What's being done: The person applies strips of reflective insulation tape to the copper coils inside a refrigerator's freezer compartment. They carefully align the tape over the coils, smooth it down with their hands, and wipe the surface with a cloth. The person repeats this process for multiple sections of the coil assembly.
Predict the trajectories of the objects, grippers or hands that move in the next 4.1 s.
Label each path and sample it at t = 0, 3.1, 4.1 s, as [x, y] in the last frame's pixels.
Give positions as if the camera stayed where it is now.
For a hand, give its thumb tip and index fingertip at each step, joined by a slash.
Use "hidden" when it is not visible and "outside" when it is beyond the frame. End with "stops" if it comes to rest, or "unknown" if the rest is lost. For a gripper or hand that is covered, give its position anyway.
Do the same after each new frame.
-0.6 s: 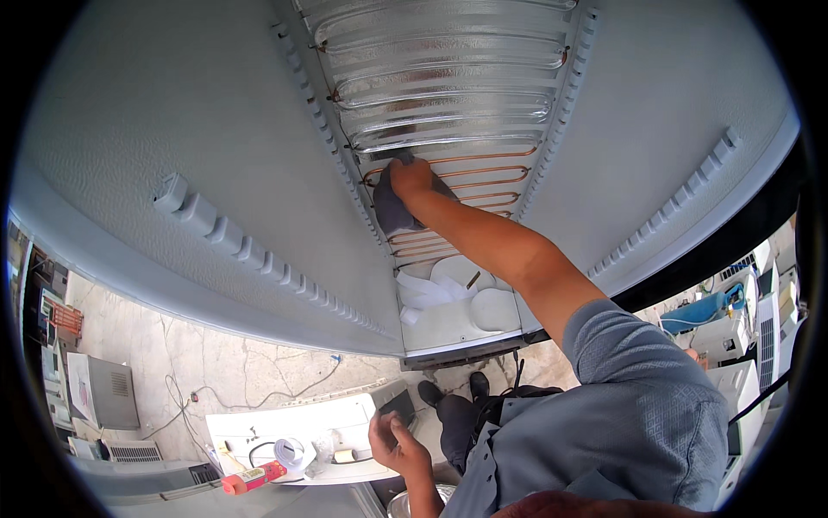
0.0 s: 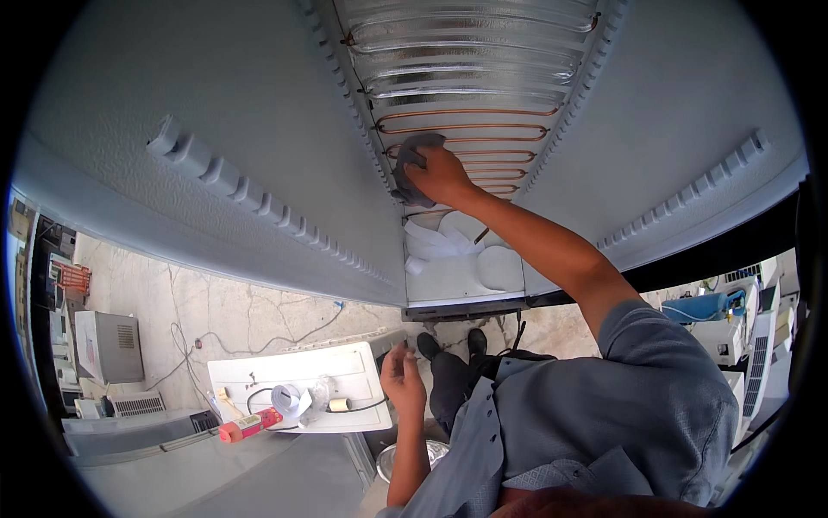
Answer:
gray cloth: [414, 171] [332, 377] [332, 377]
left hand: [410, 355]/[400, 342] [375, 475]/[366, 447] [465, 302]/[466, 298]
right hand: [413, 170]/[420, 164] [526, 251]/[519, 249] [485, 290]/[476, 266]

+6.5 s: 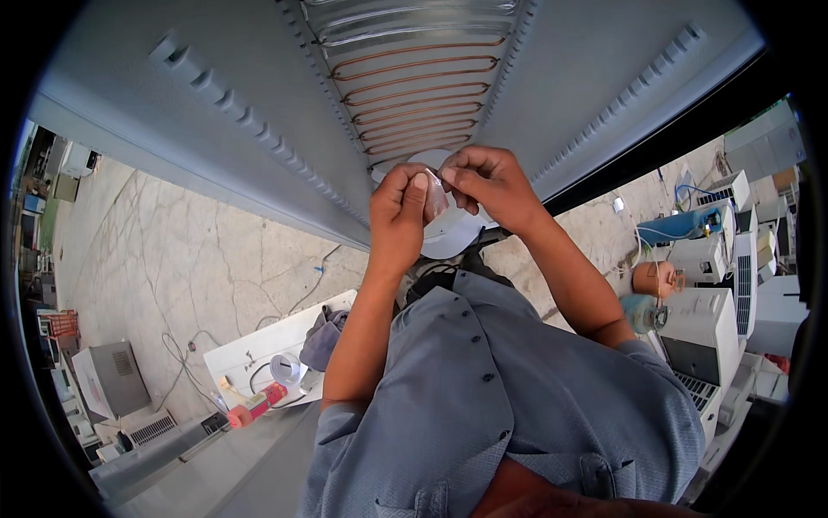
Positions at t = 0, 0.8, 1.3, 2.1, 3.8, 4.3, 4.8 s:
left hand: [423, 177]/[432, 180] [428, 184]/[429, 180] [423, 190]/[427, 189] [433, 192]/[432, 190] stops
right hand: [450, 173]/[449, 181] [442, 190]/[444, 183] [444, 199]/[441, 189] [450, 197]/[448, 186] [456, 194]/[456, 196] [457, 191]/[452, 192] [451, 189]/[447, 193]

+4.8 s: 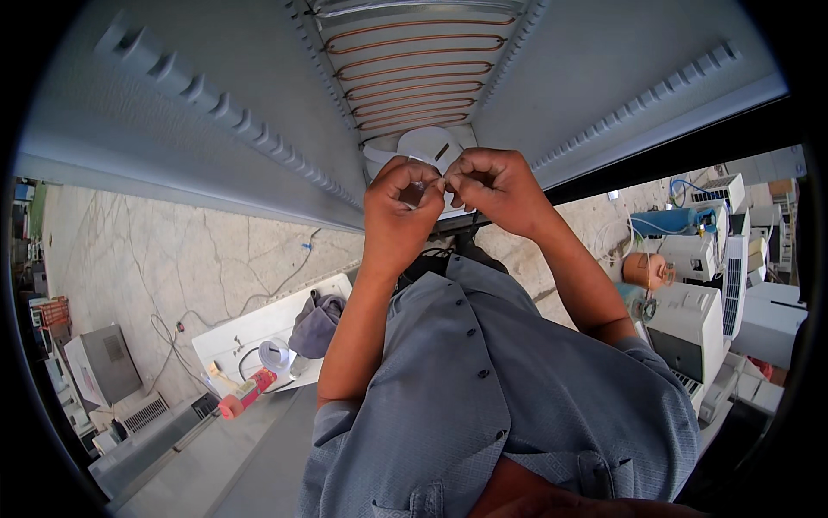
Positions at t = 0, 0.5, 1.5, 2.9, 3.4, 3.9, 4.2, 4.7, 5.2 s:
right hand: [454, 181]/[450, 186] [449, 188]/[448, 188] [453, 186]/[453, 187] [460, 194]/[460, 186] [462, 194]/[463, 192] stops

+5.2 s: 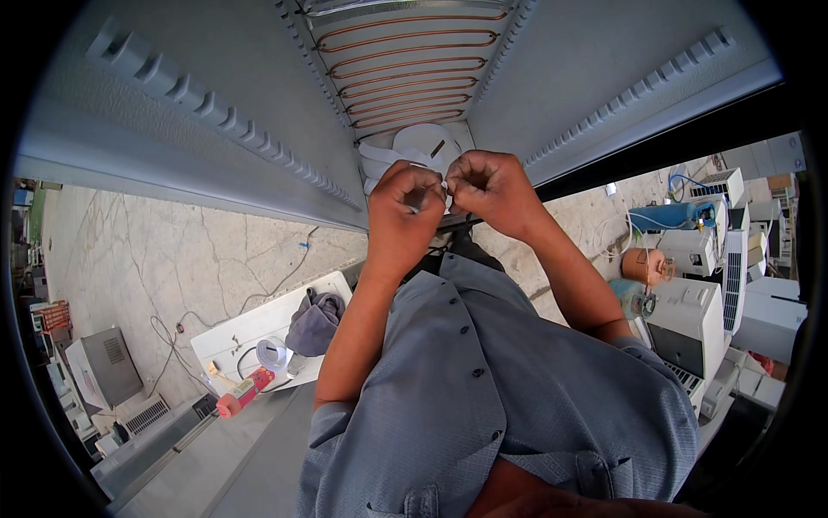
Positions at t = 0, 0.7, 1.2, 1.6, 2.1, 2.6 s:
foil tape strip with white backing: [444, 198] [438, 198] [433, 197] [422, 185] [420, 190] [417, 202]
left hand: [435, 193]/[437, 189] [428, 186]/[430, 187] [426, 193]/[426, 184] [404, 196]/[408, 190] [399, 223]/[388, 223] [407, 189]/[395, 175]
right hand: [453, 185]/[453, 187] [453, 182]/[450, 184] [446, 181]/[444, 187] [443, 175]/[441, 181] [472, 170]/[470, 177] [488, 209]/[487, 218]

